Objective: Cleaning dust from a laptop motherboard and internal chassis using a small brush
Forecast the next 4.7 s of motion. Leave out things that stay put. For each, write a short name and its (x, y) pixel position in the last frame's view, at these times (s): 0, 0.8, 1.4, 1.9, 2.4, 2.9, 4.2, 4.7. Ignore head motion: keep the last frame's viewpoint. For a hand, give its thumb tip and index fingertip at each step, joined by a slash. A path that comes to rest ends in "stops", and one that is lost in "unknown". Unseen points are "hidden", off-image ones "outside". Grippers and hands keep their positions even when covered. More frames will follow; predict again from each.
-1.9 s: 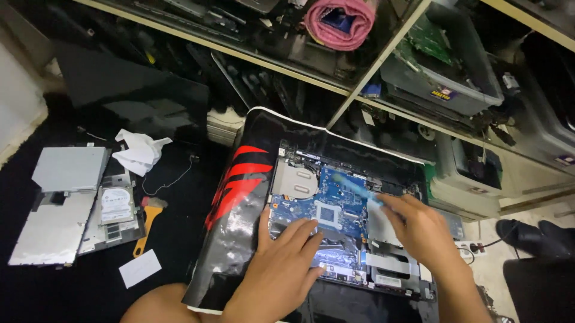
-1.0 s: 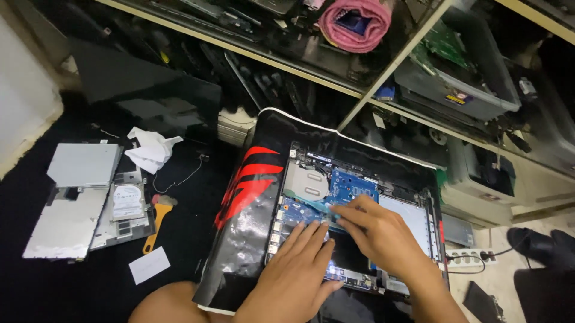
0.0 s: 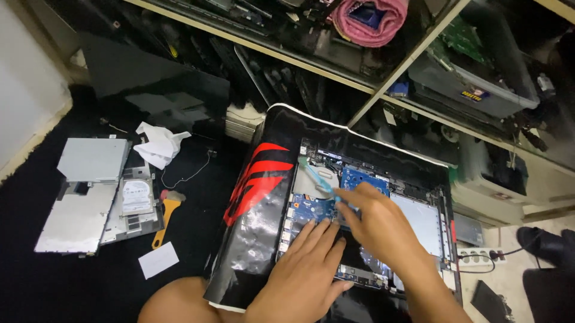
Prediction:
blue toothbrush: (327, 187) (422, 223) (423, 226) (402, 227) (376, 175) (370, 183) (364, 191) (364, 190)
left hand: (350, 285)/(341, 246) (298, 193)/(285, 194) (298, 174)/(294, 178) (300, 176)/(297, 168) (296, 164)/(292, 158) (306, 162)/(303, 160) (301, 157)/(298, 155) (303, 153)/(300, 154)
right hand: (343, 213)/(338, 196) (428, 258)/(426, 245) (428, 259)/(425, 247) (417, 253)/(414, 242) (384, 203)/(383, 193) (380, 209)/(378, 198) (376, 212)/(374, 204) (377, 211)/(374, 202)

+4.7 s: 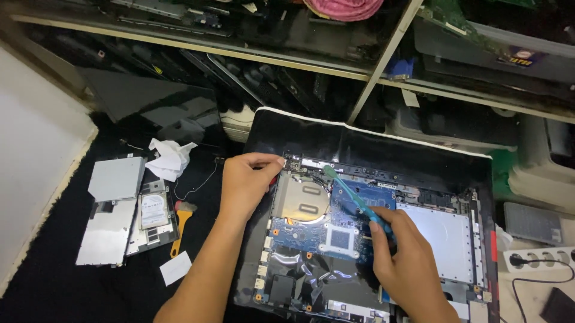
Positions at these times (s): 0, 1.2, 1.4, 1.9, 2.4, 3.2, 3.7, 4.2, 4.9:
left hand: (280, 163)/(281, 162) (280, 162)/(279, 171) (273, 159)/(279, 168) (278, 161)/(277, 168) (277, 160)/(277, 165) (282, 161)/(279, 165) (282, 161)/(278, 166) (282, 162)/(280, 169) (270, 154)/(275, 163)

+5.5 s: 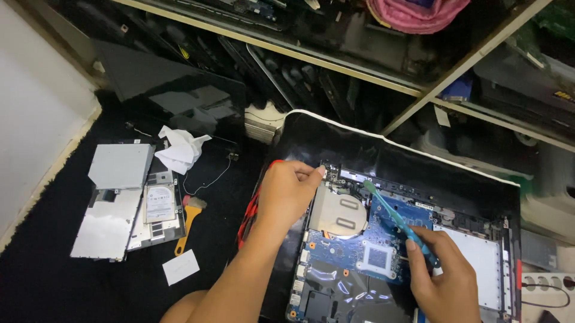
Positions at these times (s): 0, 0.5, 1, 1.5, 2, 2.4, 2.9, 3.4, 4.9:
blue toothbrush: (398, 219) (387, 223) (371, 234) (374, 232) (385, 225) (406, 225) (416, 233) (415, 237) (407, 228)
laptop power jack with black cable: (323, 173) (325, 174) (327, 169) (328, 171) (328, 173) (328, 177) (331, 179) (331, 182) (337, 197)
left hand: (320, 171)/(313, 179) (322, 171)/(313, 180) (325, 168)/(318, 181) (325, 170)/(318, 181) (324, 172)/(316, 185) (322, 170)/(317, 183) (326, 180)/(318, 177) (325, 182)/(321, 178) (333, 199)/(329, 194)
right hand: (411, 247)/(412, 236) (406, 255)/(406, 238) (395, 266)/(396, 247) (399, 263)/(397, 246) (407, 255)/(405, 237) (418, 254)/(419, 237) (433, 257)/(426, 240) (431, 262)/(424, 243) (420, 255)/(418, 238)

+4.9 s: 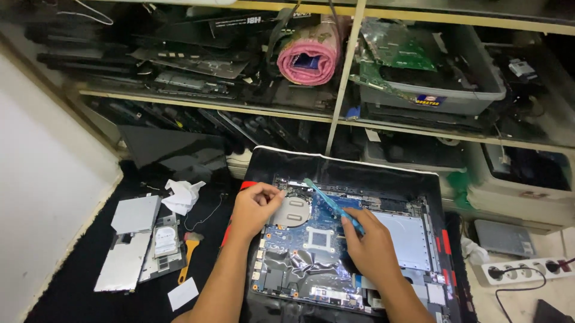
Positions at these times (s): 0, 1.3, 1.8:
blue toothbrush: (333, 205) (337, 190) (442, 214)
laptop power jack with black cable: (283, 194) (276, 209) (276, 209)
left hand: (282, 197)/(279, 195) (262, 177)/(273, 194) (256, 243)/(279, 243)
right hand: (345, 222)/(345, 212) (351, 212)/(347, 206) (438, 235)/(442, 226)

